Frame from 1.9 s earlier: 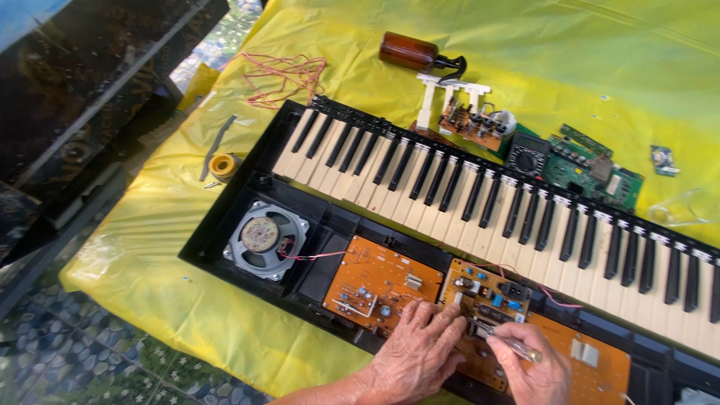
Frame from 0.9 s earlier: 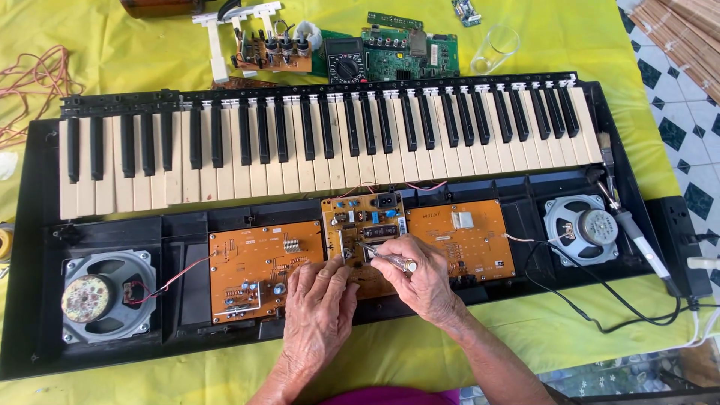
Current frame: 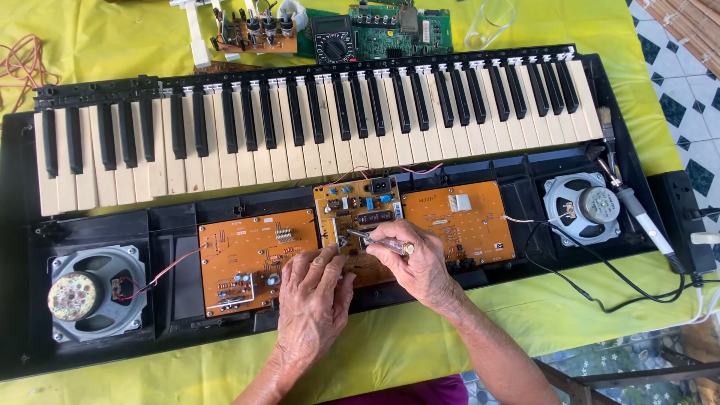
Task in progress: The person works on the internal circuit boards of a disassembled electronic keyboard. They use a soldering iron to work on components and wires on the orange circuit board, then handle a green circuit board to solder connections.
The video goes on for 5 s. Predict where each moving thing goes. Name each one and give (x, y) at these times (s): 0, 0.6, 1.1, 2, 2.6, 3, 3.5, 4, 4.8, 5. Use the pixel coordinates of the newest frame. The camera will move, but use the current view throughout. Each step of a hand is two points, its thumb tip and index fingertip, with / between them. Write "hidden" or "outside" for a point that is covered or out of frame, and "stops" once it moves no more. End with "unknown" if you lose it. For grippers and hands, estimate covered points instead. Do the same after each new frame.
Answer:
clear-handled screwdriver with brass cap: (382, 242) (385, 241) (380, 240) (437, 241) (424, 252) (424, 246) (424, 245) (421, 246) (408, 205) (401, 199)
left hand: (351, 273)/(343, 255) (352, 274)/(343, 254) (354, 277)/(346, 258) (368, 266)/(368, 253) (410, 270)/(415, 246) (427, 268)/(410, 262) (422, 272)/(415, 262) (411, 263)/(407, 209) (384, 220)/(385, 191) (385, 218)/(386, 187)
right hand: (368, 250)/(376, 236) (368, 248)/(379, 237) (364, 247)/(374, 236) (416, 238)/(425, 245) (400, 263)/(416, 257) (402, 258)/(422, 251) (415, 257)/(417, 249) (410, 260)/(418, 246) (397, 213)/(400, 193) (391, 205)/(395, 192)

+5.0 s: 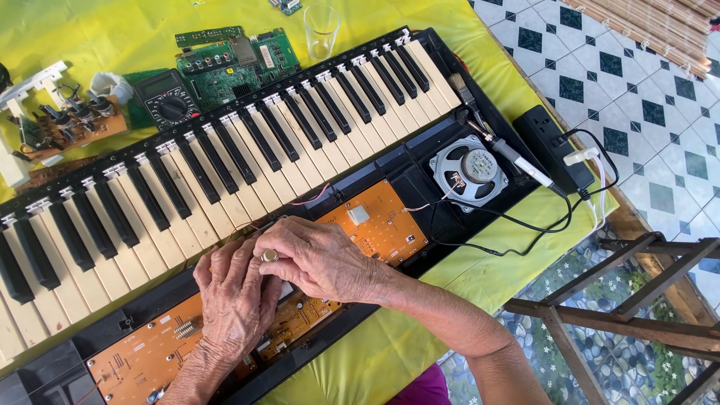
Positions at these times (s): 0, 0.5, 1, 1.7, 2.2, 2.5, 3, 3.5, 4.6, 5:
clear-handled screwdriver with brass cap: (269, 256) (278, 274) (284, 273) (288, 272) (289, 271) (289, 269) (291, 267) (298, 259) (330, 215) (321, 216)
left hand: (279, 268)/(265, 239) (278, 271)/(271, 241) (283, 271)/(271, 240) (280, 271)/(271, 240) (280, 271)/(272, 240) (281, 270)/(272, 239) (282, 269)/(274, 242) (283, 269)/(278, 249) stops
right hand: (260, 268)/(260, 252) (264, 282)/(269, 259) (267, 281)/(273, 259) (272, 276)/(277, 258) (272, 277)/(278, 257) (273, 276)/(279, 254) (274, 273)/(282, 254) (281, 262)/(288, 248) (320, 212)/(323, 206) (306, 217)/(314, 210)

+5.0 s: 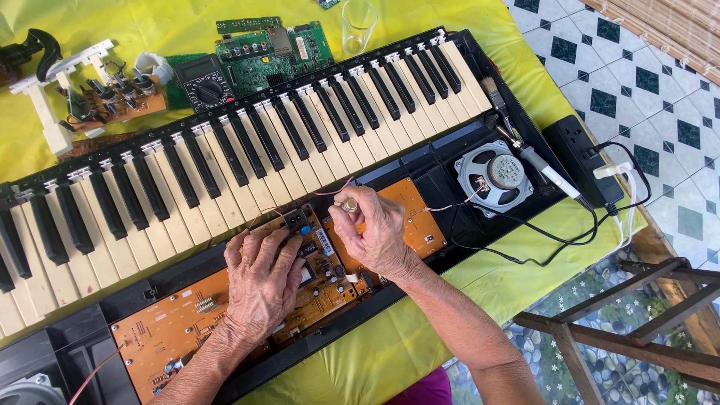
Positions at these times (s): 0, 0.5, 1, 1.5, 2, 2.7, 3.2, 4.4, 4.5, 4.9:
clear-handled screwdriver with brass cap: (347, 206) (347, 207) (347, 206) (332, 214) (331, 215) (329, 220) (343, 221) (336, 214) stops
left hand: (301, 256)/(299, 238) (300, 256)/(298, 237) (301, 256)/(299, 236) (304, 254)/(302, 235) (326, 225)/(322, 217) (327, 219)/(316, 218) (326, 223)/(314, 231) (322, 222)/(316, 216) stops
right hand: (332, 205)/(340, 199) (333, 205)/(340, 200) (334, 205)/(340, 201) (317, 211)/(332, 207) (318, 212)/(334, 205) (322, 217)/(330, 208) (343, 216)/(324, 219) (332, 211)/(312, 208) stops

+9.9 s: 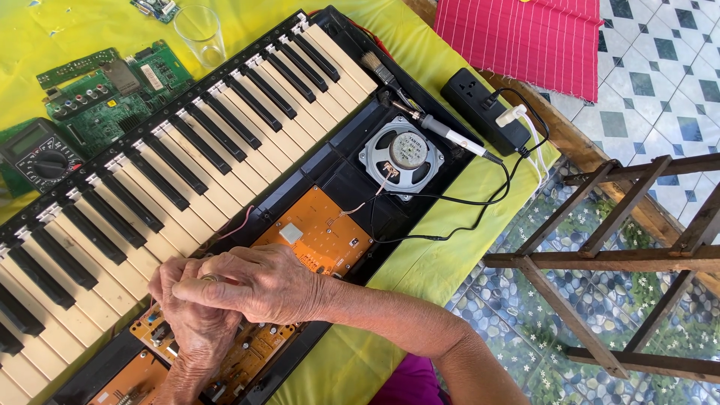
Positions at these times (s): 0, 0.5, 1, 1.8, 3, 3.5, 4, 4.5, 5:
clear-handled screwdriver with brass cap: (209, 279) (207, 284) (206, 287) (203, 292) stops
left hand: (221, 275)/(218, 278) (227, 271)/(215, 280) (215, 274)/(215, 283) (232, 277)/(222, 260) (227, 272)/(226, 260) (224, 267)/(225, 260) (224, 270)/(229, 263) stops
right hand: (222, 271)/(178, 287) (222, 275)/(178, 291) (234, 274)/(177, 297) (232, 280)/(184, 297) stops

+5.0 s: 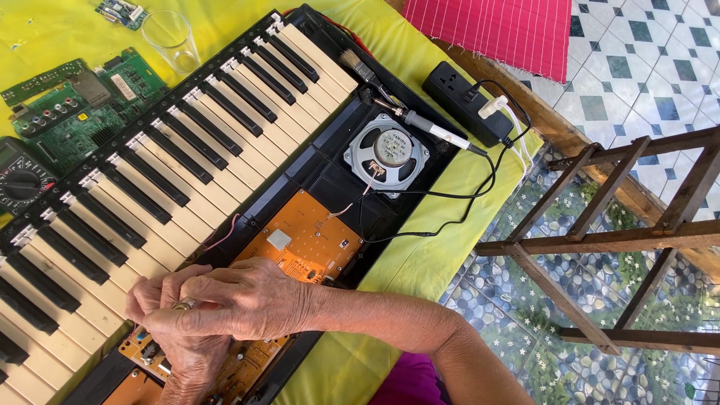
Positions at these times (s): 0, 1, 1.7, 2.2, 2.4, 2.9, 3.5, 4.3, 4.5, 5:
clear-handled screwdriver with brass cap: (183, 306) (192, 285) hidden hidden hidden (168, 286) (213, 243) (272, 220) (276, 224) (284, 206)
left hand: (207, 283)/(218, 275) (203, 277)/(201, 278) (216, 272)/(205, 284) (211, 271)/(202, 280) (213, 269)/(202, 275) (213, 270)/(198, 277) (204, 287)/(195, 284) (270, 253)/(265, 233) (279, 246)/(275, 234) (277, 247)/(271, 237)
right hand: (209, 291)/(174, 316) (199, 281)/(164, 301) (177, 284)/(124, 297) (169, 286)/(137, 289) (158, 295)/(116, 286) (164, 295)/(139, 283) (207, 245)/(196, 225) (274, 209)/(274, 186) (281, 207)/(281, 186) (281, 202)/(261, 183)

